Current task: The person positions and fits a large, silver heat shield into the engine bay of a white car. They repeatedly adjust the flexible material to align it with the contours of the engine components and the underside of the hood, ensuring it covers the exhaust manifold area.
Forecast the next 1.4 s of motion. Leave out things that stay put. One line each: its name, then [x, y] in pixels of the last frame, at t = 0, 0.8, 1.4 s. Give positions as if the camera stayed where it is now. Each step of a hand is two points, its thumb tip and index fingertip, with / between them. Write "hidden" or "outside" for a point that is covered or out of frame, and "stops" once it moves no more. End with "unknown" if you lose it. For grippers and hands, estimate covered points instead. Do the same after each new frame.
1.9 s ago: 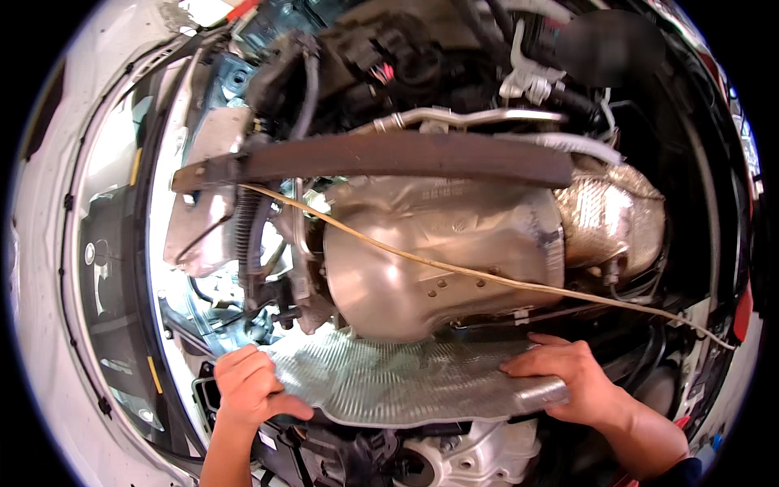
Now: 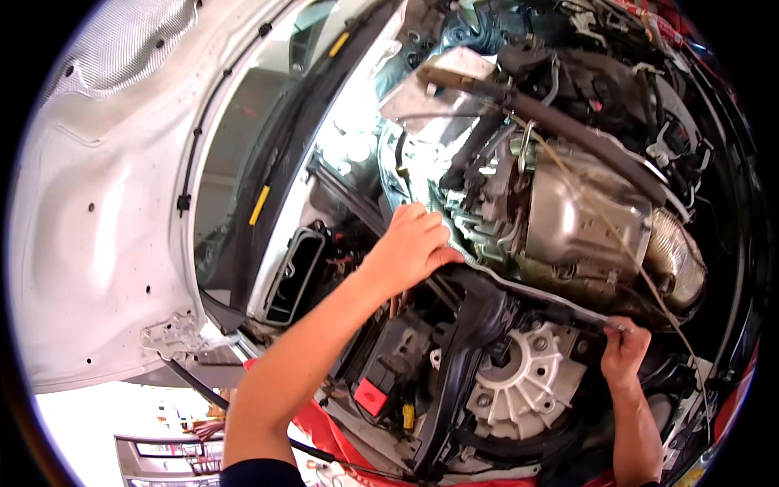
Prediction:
left hand: [461, 261]/[437, 248] [456, 247]/[432, 231] [455, 257]/[438, 235]

